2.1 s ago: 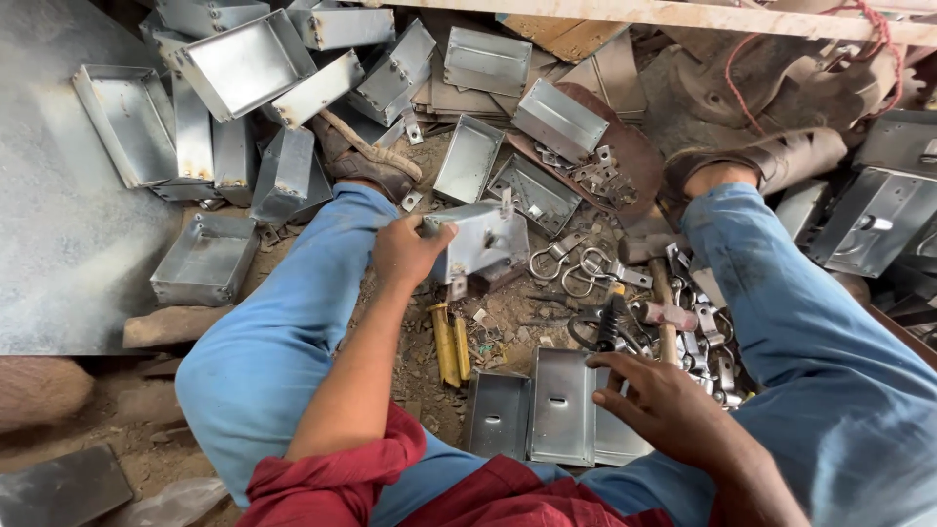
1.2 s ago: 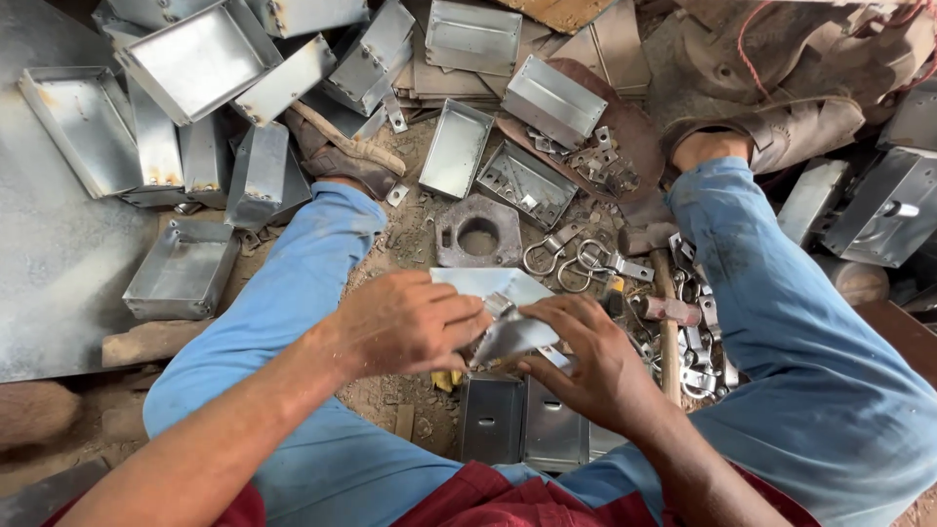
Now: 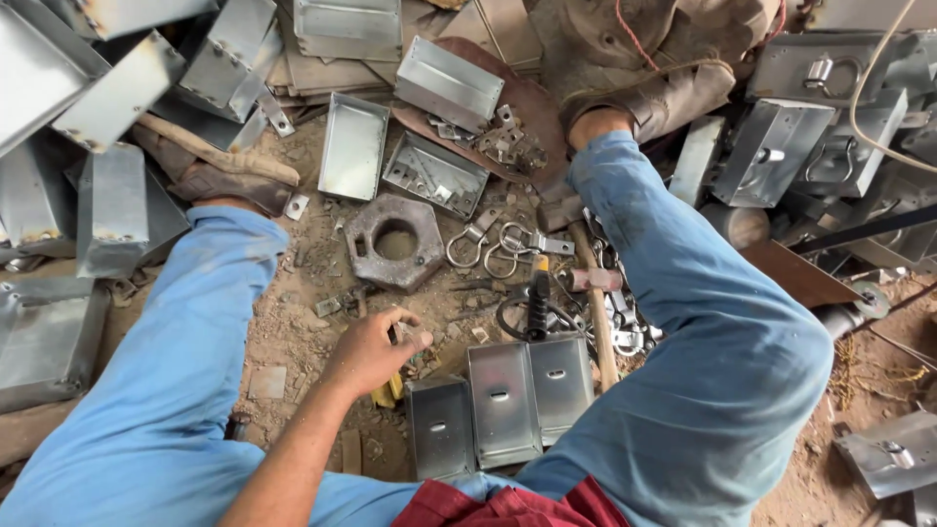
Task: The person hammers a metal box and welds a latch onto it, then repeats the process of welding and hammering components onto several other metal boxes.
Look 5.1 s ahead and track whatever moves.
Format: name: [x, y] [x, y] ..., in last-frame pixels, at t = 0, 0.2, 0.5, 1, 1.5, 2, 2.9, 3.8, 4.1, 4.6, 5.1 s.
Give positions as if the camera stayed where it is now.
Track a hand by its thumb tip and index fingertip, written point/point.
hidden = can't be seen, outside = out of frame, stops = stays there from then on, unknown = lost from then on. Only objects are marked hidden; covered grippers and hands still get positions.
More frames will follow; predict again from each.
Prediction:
slotted metal box lid: [502, 401] [502, 401] [502, 401] [502, 401] [502, 401] [502, 401] [502, 401] [473, 397] [437, 348] [401, 238] [409, 237]
black and yellow welding electrode holder: [539, 297] [539, 297] [539, 297] [539, 297] [550, 295] [545, 300] [535, 295] [495, 305] stops
small metal staple plate: [406, 331] [394, 334] [392, 330] [395, 321] [380, 308] [378, 292] [372, 311] [406, 334] [418, 341] [397, 244] [407, 242]
left hand: [428, 339]/[414, 328] [417, 337]/[406, 326] [410, 334]/[404, 325] [410, 328]/[409, 312] [389, 312]/[387, 293] [368, 275]/[375, 267] [376, 280]/[382, 276] [464, 385]/[439, 358] [402, 327]/[388, 339] [362, 262]/[373, 272] [369, 265]/[369, 271]
right hand: [580, 240]/[578, 223] [588, 244]/[584, 222] [600, 250]/[596, 222] [639, 291]/[636, 254] [537, 315]/[535, 281] [534, 304]/[539, 292] [515, 346]/[512, 308] [469, 365]/[451, 350] [508, 301]/[509, 273] [555, 278]/[562, 269] [523, 242]/[526, 240]

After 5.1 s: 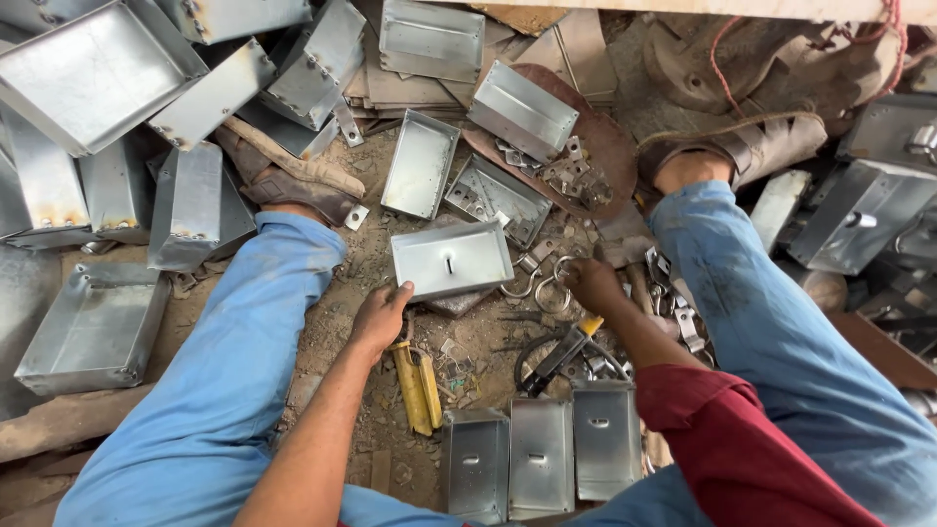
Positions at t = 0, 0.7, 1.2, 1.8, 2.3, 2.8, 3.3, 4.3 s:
metal ring latch: hidden [573, 241] [578, 245] [520, 358] [522, 346] [490, 341] [506, 344] [521, 358]
left hand: [408, 285]/[406, 290] [413, 275]/[397, 266] [455, 314]/[448, 297] [526, 401]/[516, 351] [529, 388]/[481, 393] [501, 349]/[472, 382] [513, 364]/[476, 375] [514, 385]/[499, 362]
right hand: [563, 276]/[565, 274] [567, 259]/[576, 252] [576, 254]/[593, 247] [540, 313]/[532, 328] [516, 346]/[520, 330] [482, 347]/[484, 328] [502, 354]/[504, 337] [555, 345]/[529, 346]

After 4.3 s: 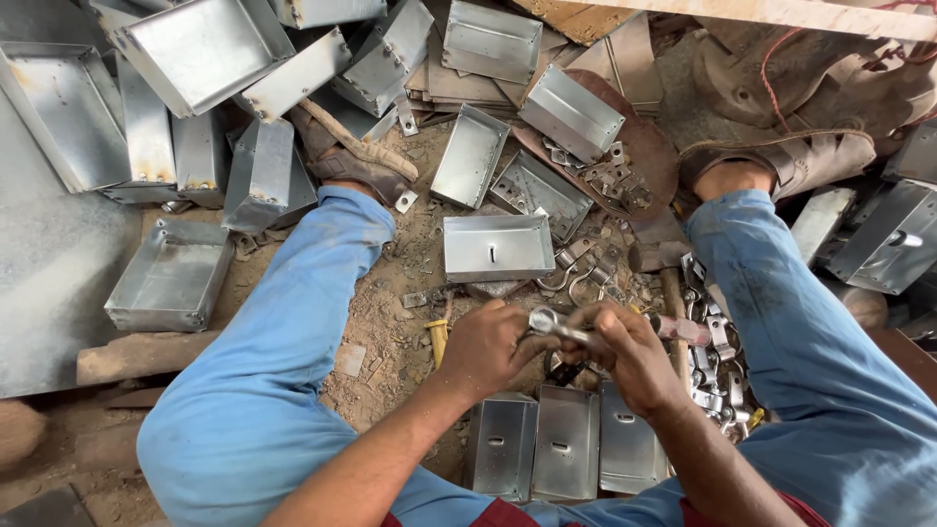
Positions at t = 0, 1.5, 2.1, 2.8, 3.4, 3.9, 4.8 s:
slotted metal box lid: [498, 247] [498, 247] [498, 247] [519, 253] [513, 247] [509, 249] [505, 253]
metal ring latch: [561, 328] [547, 320] [484, 240] [502, 243] stops
wooden-handled hammer: hidden hidden hidden [681, 383] [671, 367] [690, 337] [550, 252]
left hand: [554, 349]/[537, 332] [551, 345]/[538, 335] [472, 215]/[471, 216] [482, 233]/[486, 222] [485, 212]/[474, 218] [482, 214]/[479, 218] [473, 230]/[478, 219]
right hand: [597, 316]/[567, 320] [558, 317]/[550, 309] [494, 236]/[494, 241] [679, 306]/[675, 308] [656, 383]/[666, 382] [683, 345]/[686, 377] [547, 261]/[546, 289]

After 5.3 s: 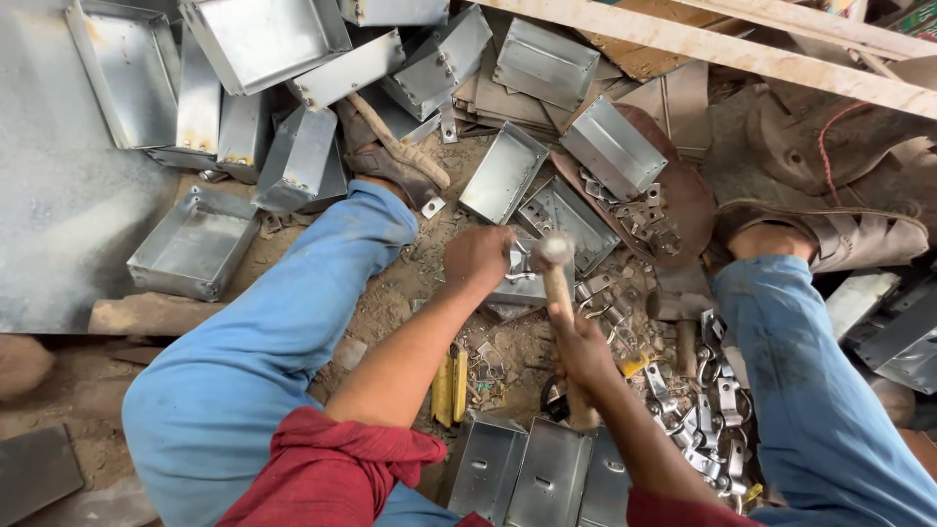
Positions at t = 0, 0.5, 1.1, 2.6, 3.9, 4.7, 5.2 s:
metal ring latch: [518, 262] [519, 265] [514, 263] [507, 269] [497, 269] stops
wooden-handled hammer: [559, 300] [646, 284] [555, 293] [560, 286] [551, 280] [543, 287] [551, 281]
left hand: [503, 246]/[513, 238] [507, 247]/[511, 236] [496, 248]/[505, 248] [494, 254]/[488, 252] [482, 259]/[467, 254] [480, 263]/[469, 264] [476, 261]/[466, 257]
right hand: [566, 308]/[561, 333] [620, 283]/[588, 316] [555, 294]/[554, 322] [567, 299]/[558, 321] [552, 278]/[552, 309] [545, 305]/[544, 307] [559, 289]/[554, 318]

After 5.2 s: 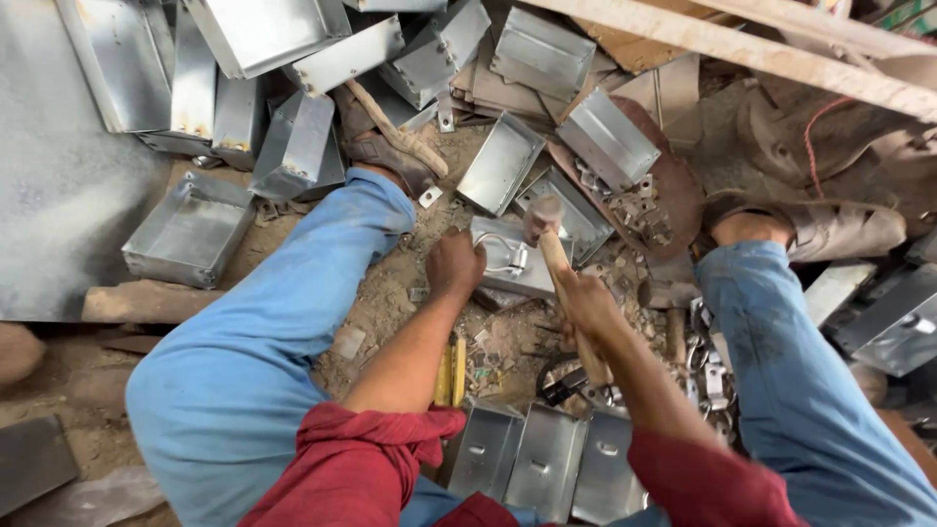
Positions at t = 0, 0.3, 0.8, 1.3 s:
wooden-handled hammer: [558, 268] [552, 272] [527, 370] [539, 398]
left hand: [481, 247]/[471, 243] [480, 251]/[471, 247] [463, 252]/[442, 266] [439, 307]/[429, 303]
right hand: [566, 276]/[559, 305] [555, 279]/[550, 309] [538, 399]/[552, 395] [598, 414]/[587, 385]

